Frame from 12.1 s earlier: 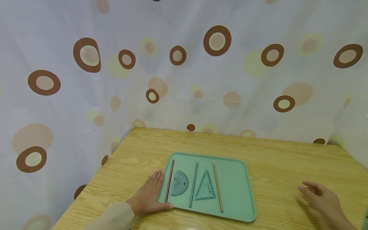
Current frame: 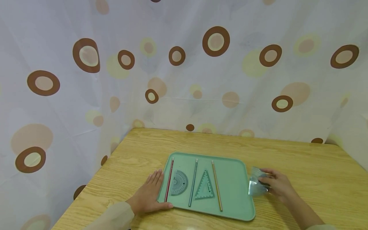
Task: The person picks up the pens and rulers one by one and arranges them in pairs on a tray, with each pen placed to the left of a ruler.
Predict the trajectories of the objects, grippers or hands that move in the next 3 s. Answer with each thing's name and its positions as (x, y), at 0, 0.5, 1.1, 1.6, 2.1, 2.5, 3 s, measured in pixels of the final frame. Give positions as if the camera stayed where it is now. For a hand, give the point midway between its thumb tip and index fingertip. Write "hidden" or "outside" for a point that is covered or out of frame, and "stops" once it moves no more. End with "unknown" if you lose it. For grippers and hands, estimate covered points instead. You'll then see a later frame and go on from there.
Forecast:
translucent blue protractor: (258, 182) (249, 183) (241, 182) (234, 184) (233, 185) (232, 187) (232, 188)
right hand: (260, 172) (252, 172) (244, 172) (239, 174) (237, 175) (236, 176) (236, 178)

